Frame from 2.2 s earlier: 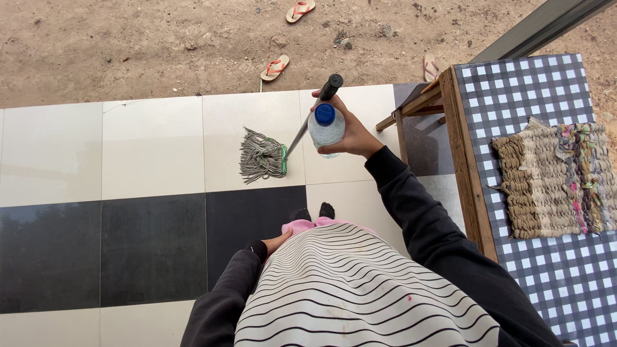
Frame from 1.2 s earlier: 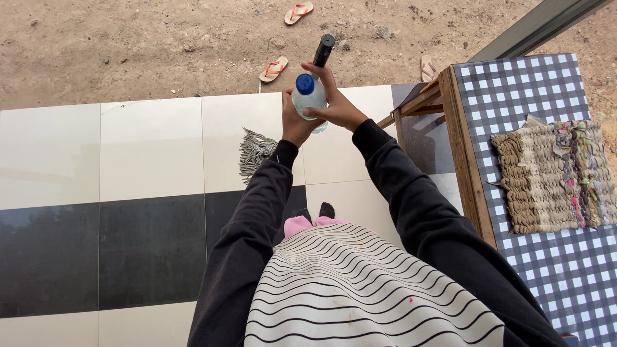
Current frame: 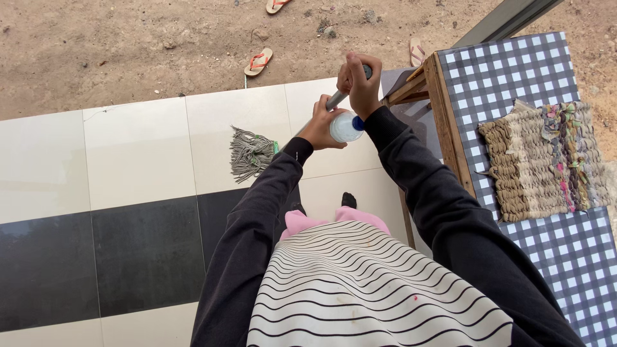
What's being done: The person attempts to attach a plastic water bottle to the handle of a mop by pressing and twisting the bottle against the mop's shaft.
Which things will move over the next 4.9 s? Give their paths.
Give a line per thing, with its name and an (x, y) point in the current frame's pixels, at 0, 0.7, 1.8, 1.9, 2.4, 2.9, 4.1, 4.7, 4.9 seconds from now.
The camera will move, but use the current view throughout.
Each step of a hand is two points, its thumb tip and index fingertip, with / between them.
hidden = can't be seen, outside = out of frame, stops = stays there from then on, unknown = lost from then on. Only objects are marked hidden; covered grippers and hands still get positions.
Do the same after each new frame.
string mop with grey handle: (335, 100) (401, 110) (312, 172) (306, 171) (353, 124) (390, 116) (361, 93) (357, 113) (331, 119)
clear plastic water bottle with blue cap: (345, 127) (404, 137) (353, 186) (348, 185) (392, 135) (436, 136) (382, 127) (386, 143) (362, 149)
left hand: (344, 147)/(348, 115) (401, 154)/(415, 120) (348, 200)/(354, 177) (347, 199)/(351, 176) (395, 151)/(400, 123) (424, 154)/(440, 124) (388, 134)/(382, 90) (381, 160)/(387, 134) (355, 166)/(361, 142)
right hand: (349, 53)/(356, 82) (415, 71)/(418, 98) (382, 163)/(392, 172) (377, 163)/(388, 174) (408, 97)/(416, 112) (485, 93)/(483, 95) (378, 97)/(386, 101) (408, 120)/(416, 129) (388, 132)/(396, 142)

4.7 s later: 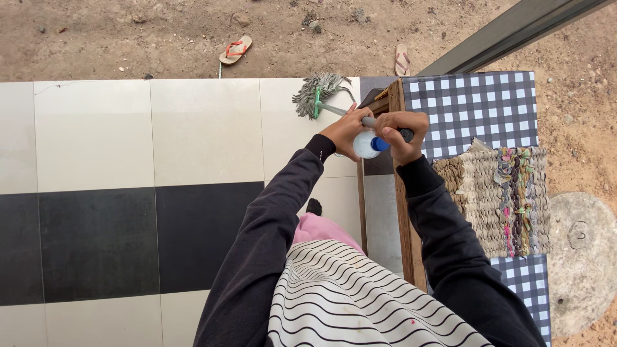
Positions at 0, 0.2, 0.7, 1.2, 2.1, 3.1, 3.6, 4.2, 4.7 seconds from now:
string mop with grey handle: (337, 111) (310, 114) (251, 135) (333, 148) (295, 180) (352, 177) (322, 176) (295, 169) (350, 160)
clear plastic water bottle with blue cap: (366, 145) (341, 148) (294, 167) (349, 187) (340, 206) (375, 210) (353, 209) (328, 199) (320, 181)
left hand: (358, 162)/(369, 135) (332, 164)/(342, 140) (288, 181)/(289, 161) (353, 194)/(360, 165) (329, 220)/(343, 198) (366, 221)/(387, 202) (343, 222)/(361, 202) (325, 213)/(331, 190) (358, 209)/(366, 185)
right hand: (384, 128)/(391, 137) (362, 138)/(370, 148) (307, 162)/(319, 168) (345, 174)/(355, 177) (387, 197)/(396, 202) (389, 201)/(399, 208) (393, 214)/(402, 219) (351, 202)/(364, 209) (356, 196)/(363, 198)

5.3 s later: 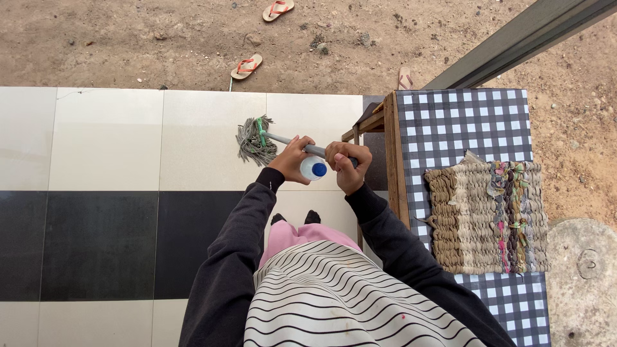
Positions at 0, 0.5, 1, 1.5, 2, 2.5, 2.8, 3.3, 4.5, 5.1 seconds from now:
string mop with grey handle: (283, 140) (281, 119) (330, 127) (303, 159) (298, 188) (326, 199) (288, 204) (217, 195) (192, 205) (116, 239)
clear plastic water bottle with blue cap: (311, 168) (315, 146) (342, 160) (334, 192) (335, 224) (336, 235) (324, 237) (260, 220) (198, 227) (145, 261)
left hand: (308, 182)/(313, 160) (319, 159)/(313, 139) (346, 173)/(348, 153) (331, 208)/(342, 182) (328, 240)/(342, 216) (330, 250)/(344, 231) (315, 255)/(335, 230) (255, 236)/(270, 213) (185, 243)/(207, 216) (116, 262)/(119, 257)
right hand: (338, 156)/(342, 167) (321, 127)/(328, 140) (342, 146)/(347, 153) (377, 184)/(381, 196) (367, 227)/(371, 239) (329, 245)/(337, 251) (348, 246)/(353, 255) (248, 238)/(267, 219) (185, 227)/(216, 214) (135, 253)/(162, 254)

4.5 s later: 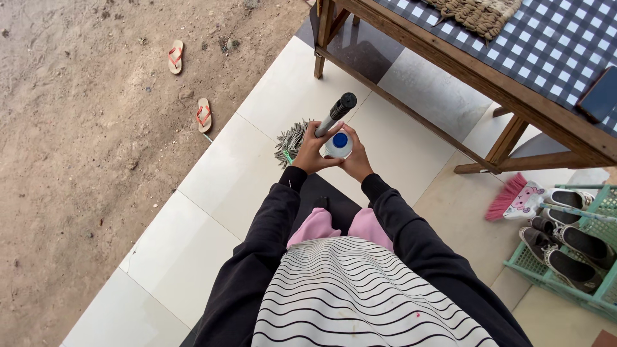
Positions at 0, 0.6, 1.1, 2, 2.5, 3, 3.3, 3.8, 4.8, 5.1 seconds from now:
string mop with grey handle: (320, 131) (301, 194) (247, 250) (202, 240) (159, 247) (161, 244) (205, 199) (200, 186) (198, 200) (197, 198)
clear plastic water bottle with blue cap: (337, 146) (324, 204) (311, 255) (227, 249) (218, 242) (223, 236) (238, 232) (275, 231) (286, 230) (292, 228)
left hand: (340, 163)/(340, 127) (315, 210)/(319, 199) (305, 250)/(313, 234) (217, 247)/(224, 230) (222, 234)/(219, 215) (219, 227)/(217, 213) (215, 199)/(219, 194) (212, 186)/(218, 180) (209, 200)/(211, 192) (209, 200)/(210, 191)
right hand: (326, 159)/(340, 125) (310, 206)/(331, 186) (291, 254)/(319, 237) (209, 248)/(235, 232) (199, 239)/(227, 229) (208, 231)/(229, 221) (222, 229)/(250, 221) (263, 231)/(289, 219) (273, 231)/(303, 221) (279, 228)/(309, 220)

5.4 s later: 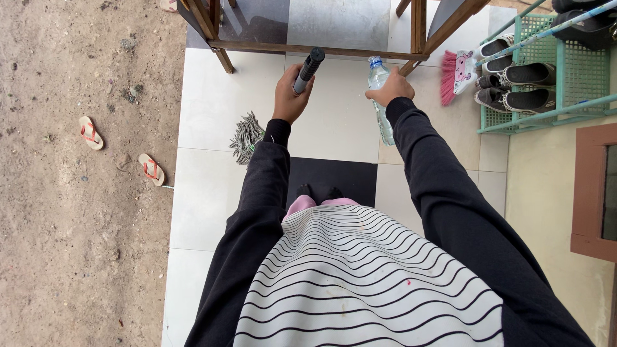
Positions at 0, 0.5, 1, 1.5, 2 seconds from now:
string mop with grey handle: (300, 86) (299, 86) (306, 89) (298, 90) (286, 85)
clear plastic water bottle with blue cap: (380, 91) (375, 84) (325, 104) (313, 106) (305, 104)
left hand: (314, 77)/(309, 69) (313, 76)/(308, 68) (315, 86)/(314, 68) (310, 81)/(307, 74) (300, 76)/(291, 76)
right hand: (369, 97)/(395, 72) (362, 92)/(386, 66) (313, 117)/(328, 85) (298, 121)/(315, 89) (294, 119)/(307, 85)

